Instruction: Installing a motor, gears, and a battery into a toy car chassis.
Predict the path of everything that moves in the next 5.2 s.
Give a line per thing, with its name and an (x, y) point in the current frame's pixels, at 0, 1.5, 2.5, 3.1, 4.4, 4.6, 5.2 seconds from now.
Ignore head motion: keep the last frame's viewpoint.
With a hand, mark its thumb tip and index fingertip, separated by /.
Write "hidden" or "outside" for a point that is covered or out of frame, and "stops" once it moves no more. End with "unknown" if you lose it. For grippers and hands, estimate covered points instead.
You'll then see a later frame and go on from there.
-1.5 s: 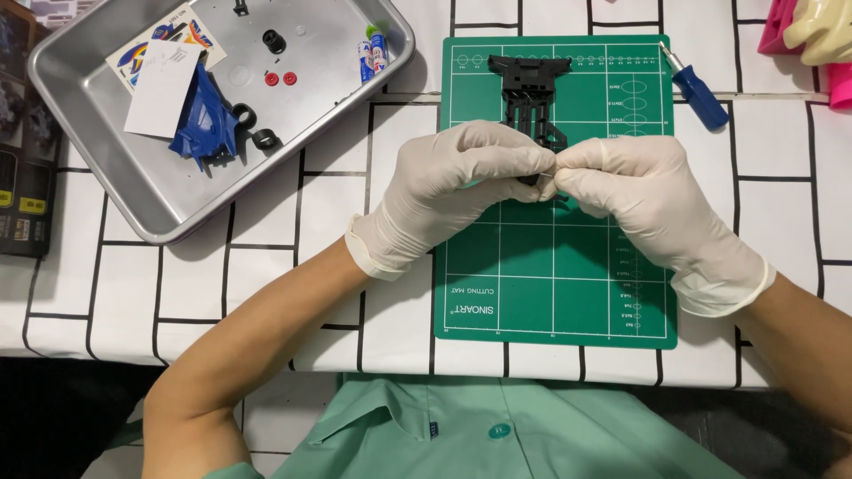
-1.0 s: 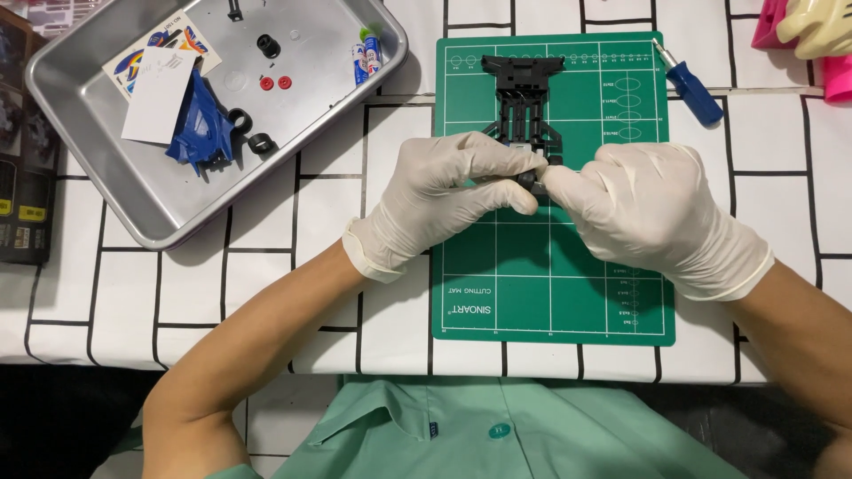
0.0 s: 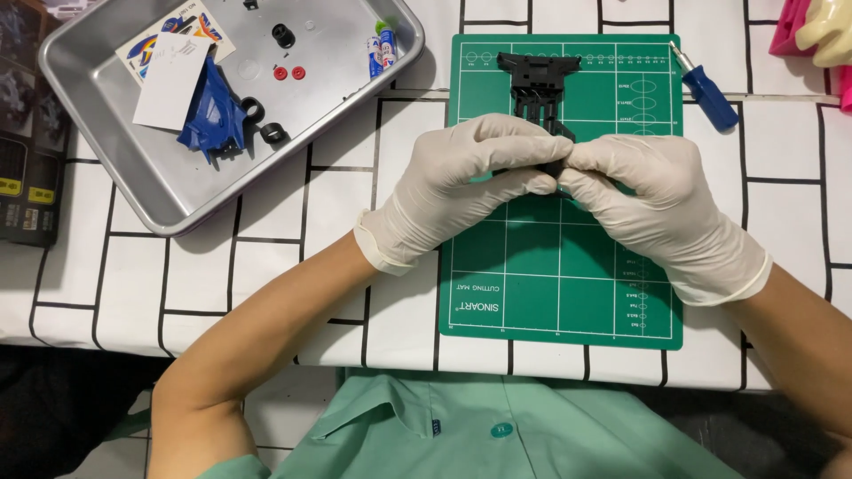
black wheel hub with metal axle: (552, 166) (579, 128) (557, 168) (556, 175) stops
black rubber tire: (273, 133) (498, 104) (552, 161) (551, 173) stops
left hand: (551, 186)/(561, 144) (490, 131)/(485, 102) (540, 187)/(547, 142) (538, 198)/(543, 148) stops
right hand: (558, 173)/(565, 169) (586, 130)/(588, 129) (563, 171)/(567, 165) (562, 176)/(565, 177) (565, 192)/(565, 151) (563, 189)/(568, 157) (561, 194)/(567, 161)

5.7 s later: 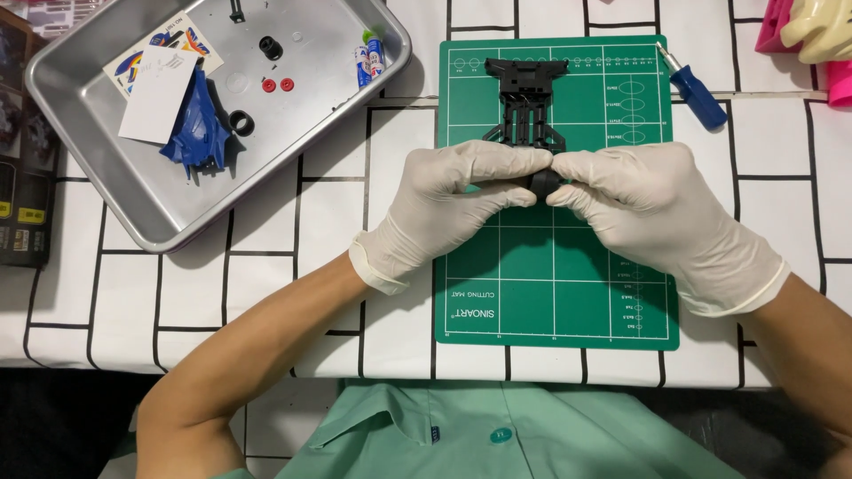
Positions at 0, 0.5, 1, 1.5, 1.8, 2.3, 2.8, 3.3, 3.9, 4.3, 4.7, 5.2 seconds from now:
left hand: (533, 202)/(537, 155) (530, 203)/(530, 154) (531, 197)/(530, 152) (533, 199)/(537, 156) (533, 195)/(528, 151) (533, 196)/(533, 155) (530, 194)/(530, 146) (528, 198)/(526, 149) (527, 191)/(528, 149) (523, 187)/(524, 143) (527, 193)/(524, 154) (528, 195)/(531, 160)
right hand: (552, 195)/(553, 167) (550, 183)/(548, 163) (550, 180)/(547, 158) (551, 194)/(545, 171) (576, 158)/(552, 160) (548, 188)/(555, 162) (552, 166)/(552, 147) (563, 159)/(547, 144) (544, 173)/(551, 153) (556, 169)/(544, 159) (550, 179)/(545, 173) (560, 179)/(546, 178)

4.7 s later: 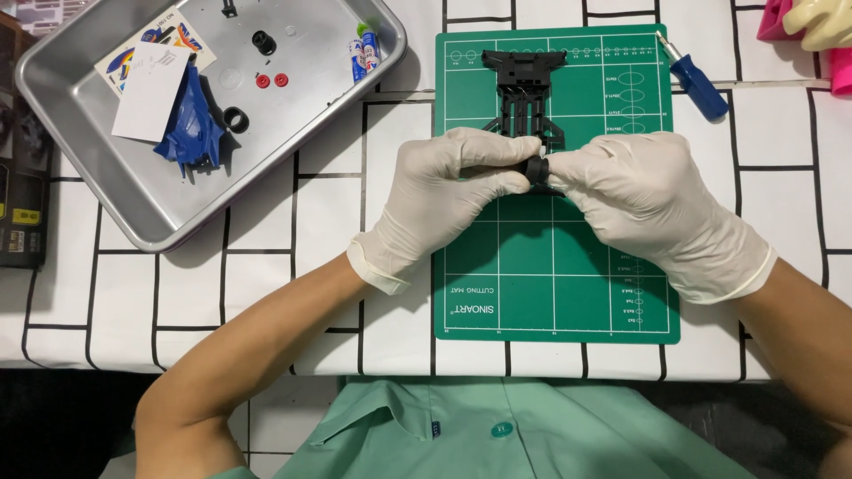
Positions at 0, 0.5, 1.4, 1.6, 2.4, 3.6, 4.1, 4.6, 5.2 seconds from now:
left hand: (527, 187)/(523, 147) (528, 189)/(531, 153) (527, 191)/(530, 156) (529, 193)/(529, 156) (531, 197)/(530, 157) (529, 186)/(538, 147) (524, 193)/(533, 161) (530, 181)/(529, 135) (530, 194)/(526, 164)
right hand: (550, 173)/(545, 166) (561, 172)/(546, 171) (553, 169)/(545, 171) (555, 170)/(544, 172) (558, 169)/(546, 175) (567, 162)/(555, 154) (563, 174)/(553, 179) (556, 170)/(557, 161) (553, 180)/(551, 175)

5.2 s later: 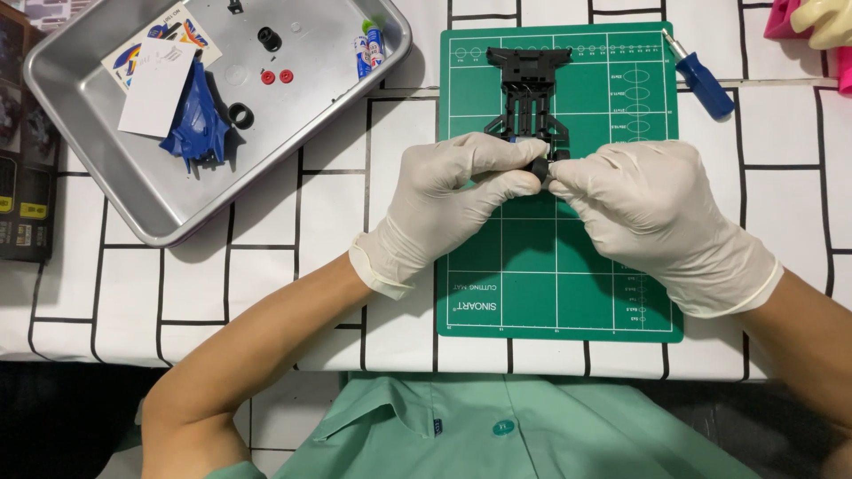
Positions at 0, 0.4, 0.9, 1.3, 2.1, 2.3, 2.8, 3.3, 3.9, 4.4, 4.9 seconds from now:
black wheel hub with metal axle: (541, 169) (543, 163) (544, 156) (542, 172) (541, 168) (540, 160) (544, 159) (605, 112) (599, 72) (589, 77) (580, 81)
black rubber tire: (539, 169) (541, 163) (543, 156) (540, 172) (539, 168) (536, 160) (540, 161) (602, 114) hidden hidden hidden
black wheel hub: (269, 39) (269, 39) (269, 39) (269, 39) (269, 39) (269, 39) (269, 39) (269, 39) (275, 42) (278, 43) (415, 73)
left hand: (533, 191)/(529, 161) (528, 172)/(536, 138) (532, 177)/(535, 130) (531, 185)/(531, 145) (540, 189)/(550, 139) (537, 180)/(544, 133) (544, 188)/(543, 137) (463, 85)/(462, 57) (294, 35)/(286, 32) (268, 62)/(282, 49) (425, 86)/(425, 51)
right hand: (556, 177)/(554, 173) (558, 172)/(560, 167) (561, 165)/(564, 159) (559, 169)/(558, 173) (555, 169)/(567, 172) (555, 174)/(557, 161) (555, 164)/(562, 149) (607, 99)/(620, 90) (620, 73)/(614, 65) (612, 76)/(600, 71) (602, 78)/(593, 76)

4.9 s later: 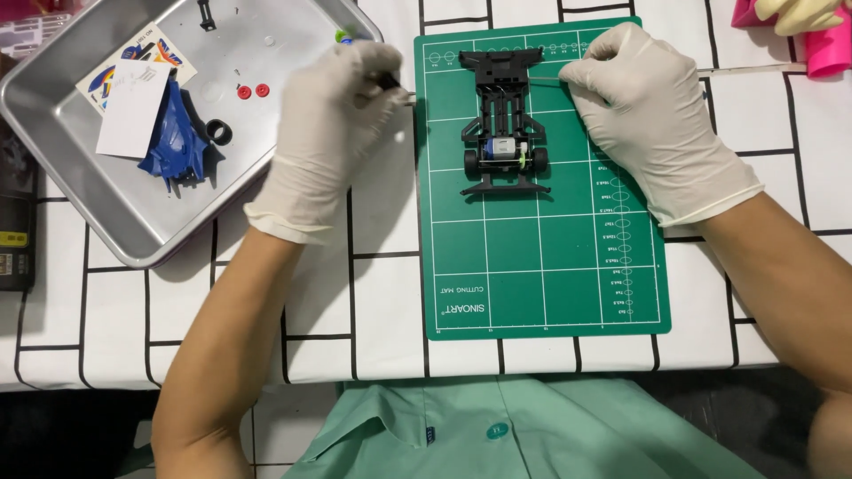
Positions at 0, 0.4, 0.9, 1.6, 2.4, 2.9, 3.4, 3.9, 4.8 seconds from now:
black toy car chassis: (503, 124) (502, 125) (504, 130) (509, 139) stops
black wheel hub with metal axle: (552, 81) (548, 79) (543, 85) (549, 94) (549, 93) (547, 95) stops
black wheel hub: (386, 82) (433, 100) (452, 100) (440, 101) (441, 102) (444, 104) (451, 104) (460, 101) (463, 102)
left hand: (399, 95)/(395, 60) (455, 107)/(458, 64) (471, 104)/(473, 69) (480, 111)/(474, 81) (482, 112)/(477, 84) (482, 115)/(476, 89) (483, 116)/(478, 90) (482, 119)/(467, 84) (479, 116)/(472, 85)
right hand: (574, 76)/(565, 75) (563, 74)/(558, 67) (550, 86)/(549, 70) (547, 98)/(544, 78) (547, 96)/(546, 74) (545, 96)/(544, 73) (546, 99)/(544, 77) (545, 100)/(545, 78) (542, 101)/(543, 86)

